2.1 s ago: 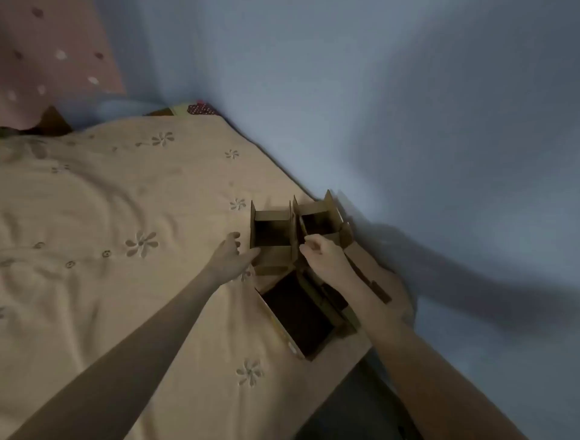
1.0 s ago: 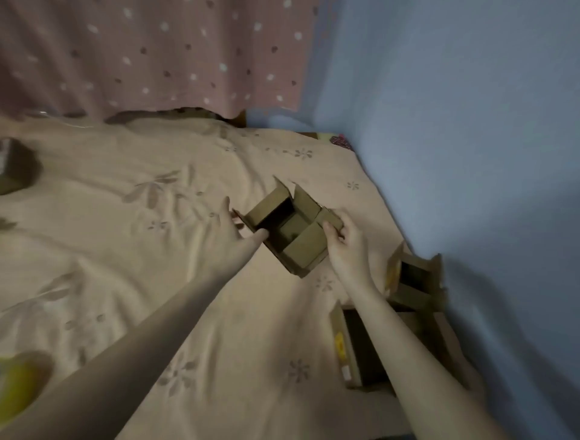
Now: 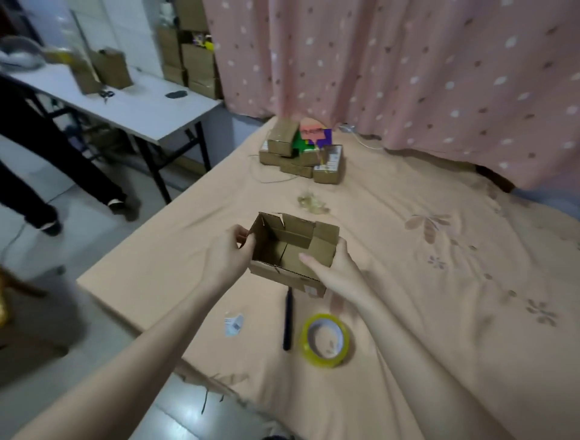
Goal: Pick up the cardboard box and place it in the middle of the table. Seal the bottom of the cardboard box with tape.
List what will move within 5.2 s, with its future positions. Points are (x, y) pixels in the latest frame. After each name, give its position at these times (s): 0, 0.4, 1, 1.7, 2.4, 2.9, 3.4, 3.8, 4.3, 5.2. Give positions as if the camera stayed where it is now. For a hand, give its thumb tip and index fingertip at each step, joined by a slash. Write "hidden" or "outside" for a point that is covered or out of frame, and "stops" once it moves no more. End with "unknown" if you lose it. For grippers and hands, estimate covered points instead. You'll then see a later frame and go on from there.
small open cardboard box: (292, 252) (264, 240) (248, 246) (243, 241) (243, 250) stops
yellow tape roll: (325, 340) (325, 340) (325, 340) (325, 340) (332, 316) (325, 247) (311, 227) (312, 228) (307, 220) (301, 221)
left hand: (250, 233)/(252, 240) (226, 226)/(228, 226) (222, 227)/(222, 226) (256, 241)/(268, 232) (288, 286)/(304, 278) (307, 255)/(324, 202) (301, 214)/(314, 199) (290, 231)/(308, 203) (284, 240)/(302, 187) (282, 217)/(298, 179)
right hand: (299, 253)/(324, 240) (271, 247)/(296, 234) (271, 257)/(281, 252) (304, 296)/(305, 287) (326, 326)/(319, 327) (318, 278)/(317, 264) (305, 238)/(305, 230) (321, 214)/(308, 216) (327, 202)/(317, 194) (298, 214)/(331, 190)

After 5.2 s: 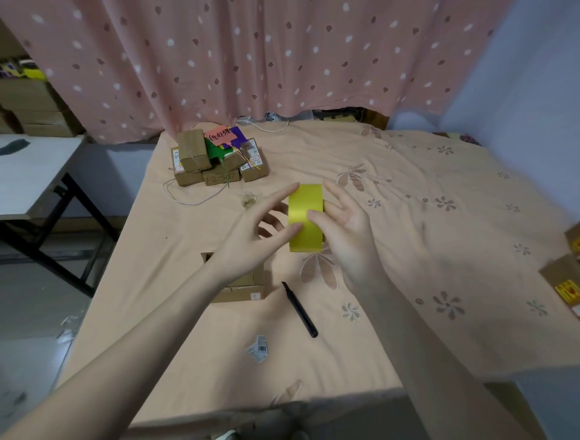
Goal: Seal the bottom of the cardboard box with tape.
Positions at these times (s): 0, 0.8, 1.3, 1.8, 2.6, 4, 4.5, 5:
yellow tape roll: (305, 218) (306, 213) (302, 214) (309, 218) (306, 215) (325, 242) (331, 240) (332, 240)
left hand: (297, 222)/(298, 182) (293, 205)/(278, 172) (278, 185)/(268, 177) (314, 249)/(298, 175) (314, 238)/(292, 181) (339, 226)/(329, 230) (325, 228)/(332, 231) (327, 224)/(335, 228)
right hand: (307, 213)/(320, 180) (311, 231)/(314, 182) (306, 233)/(310, 187) (318, 210)/(333, 169) (311, 216)/(314, 182) (346, 181)/(328, 191) stops

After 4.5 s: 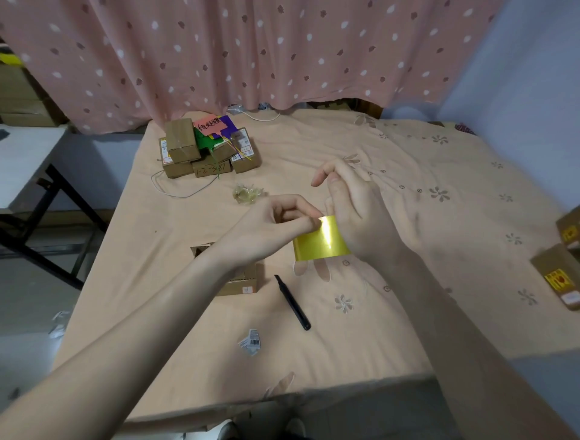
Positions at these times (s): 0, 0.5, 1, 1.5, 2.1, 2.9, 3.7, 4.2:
yellow tape roll: (320, 236) (321, 236) (322, 239) (323, 243) (326, 247) (326, 225) (350, 217) (360, 225)
left hand: (315, 223)/(322, 226) (317, 219)/(325, 223) (320, 221)/(326, 226) (325, 221)/(327, 229) (330, 224)/(333, 232) (317, 216)/(317, 185) (318, 202)/(321, 202) (316, 206)/(310, 212)
right hand: (334, 172)/(318, 184) (337, 173)/(320, 186) (335, 176)/(319, 188) (332, 179)/(318, 193) (333, 183)/(319, 197) (370, 190)/(377, 233) (327, 232)/(335, 230) (323, 232)/(333, 228)

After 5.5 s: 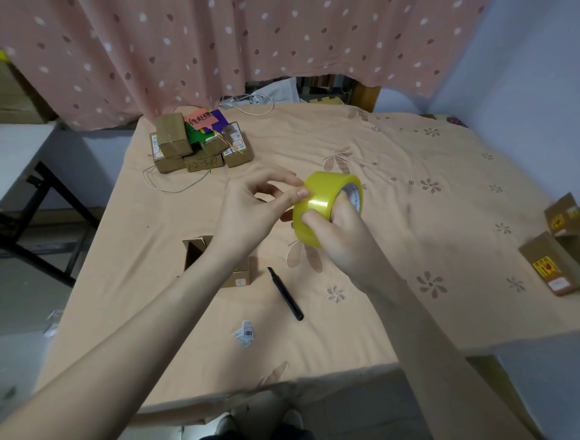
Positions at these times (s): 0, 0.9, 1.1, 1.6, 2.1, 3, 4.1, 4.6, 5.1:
small open cardboard box: (217, 263) (217, 263) (217, 263) (217, 263) (217, 263) (217, 263) (214, 258) (212, 257) (228, 255)
yellow tape roll: (327, 208) (327, 207) (320, 212) (308, 214) (256, 247) (210, 306) (218, 316) (219, 315) (235, 305)
left hand: (308, 190)/(303, 184) (295, 190)/(293, 196) (294, 190)/(288, 192) (284, 193)/(289, 197) (246, 209)/(243, 210) (206, 256)/(204, 257) (212, 273)/(214, 260) (201, 287)/(224, 273) (220, 274)/(234, 276)
right hand: (308, 210)/(294, 207) (300, 212)/(312, 213) (296, 208)/(307, 207) (288, 209)/(300, 211) (251, 233)/(245, 242) (206, 276)/(203, 287) (212, 288)/(213, 303) (214, 288)/(211, 301) (232, 279)/(230, 286)

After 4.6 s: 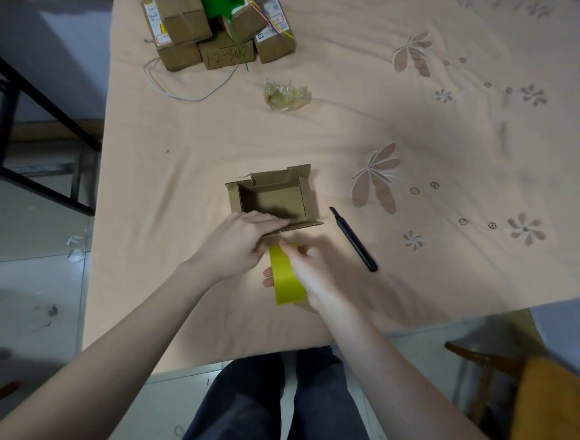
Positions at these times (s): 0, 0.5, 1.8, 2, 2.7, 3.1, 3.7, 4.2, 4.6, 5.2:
small open cardboard box: (273, 200) (293, 198) (299, 193) (299, 194) (311, 209) (314, 206) (316, 178) (312, 164) (326, 175) (326, 175)
yellow tape roll: (288, 273) (306, 260) (313, 255) (318, 260) (322, 273) (322, 269) (321, 242) (322, 229) (325, 227) (322, 230)
left hand: (262, 239)/(289, 220) (285, 222)/(302, 224) (313, 211)/(312, 212) (312, 210)/(307, 210) (322, 217)/(312, 223) (321, 216)/(314, 215) (320, 187)/(309, 189) (303, 184)/(307, 171) (307, 203)/(304, 198) (316, 205)/(315, 188)
right hand: (278, 240)/(275, 255) (300, 228)/(298, 236) (309, 244)/(308, 260) (314, 235)/(318, 263) (314, 237)/(312, 258) (320, 235)/(319, 253) (315, 220)/(310, 227) (317, 215)/(323, 229) (338, 206)/(335, 225) (358, 237)/(362, 243)

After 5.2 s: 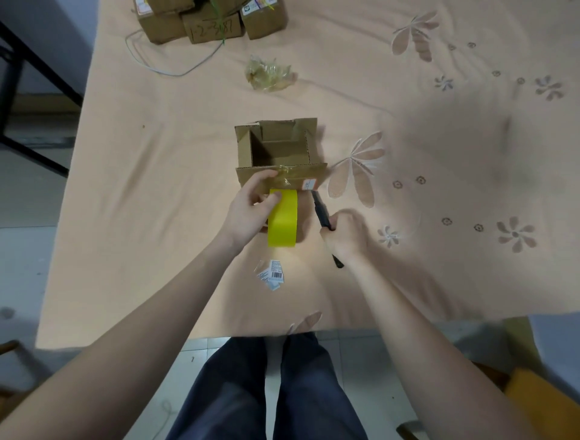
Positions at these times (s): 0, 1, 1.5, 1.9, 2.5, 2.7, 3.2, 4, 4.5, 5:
small open cardboard box: (279, 154) (279, 154) (279, 154) (279, 154) (272, 167) (286, 170) (287, 178) (290, 182) (292, 180) (299, 179)
yellow tape roll: (283, 218) (263, 220) (261, 221) (254, 223) (245, 229) (252, 233) (256, 233) stops
black utility knife: (326, 227) (306, 202) (301, 197) (293, 192) (295, 183) (273, 191) (281, 178) (285, 219) (283, 212) (316, 225)
left hand: (278, 190)/(279, 173) (265, 196)/(266, 169) (262, 202)/(261, 164) (258, 205)/(265, 174) (253, 209)/(254, 169) (258, 212)/(257, 172) (259, 214)/(268, 176) (260, 211)/(270, 176) (258, 206)/(265, 174) (262, 208)/(270, 175)
right hand: (328, 228)/(332, 235) (307, 205)/(307, 201) (304, 198)/(297, 197) (301, 193)/(287, 192) (285, 199)/(295, 181) (268, 203)/(278, 189) (288, 184)/(299, 197) (295, 215)/(296, 218) (296, 211)/(298, 211) (331, 225)/(325, 219)

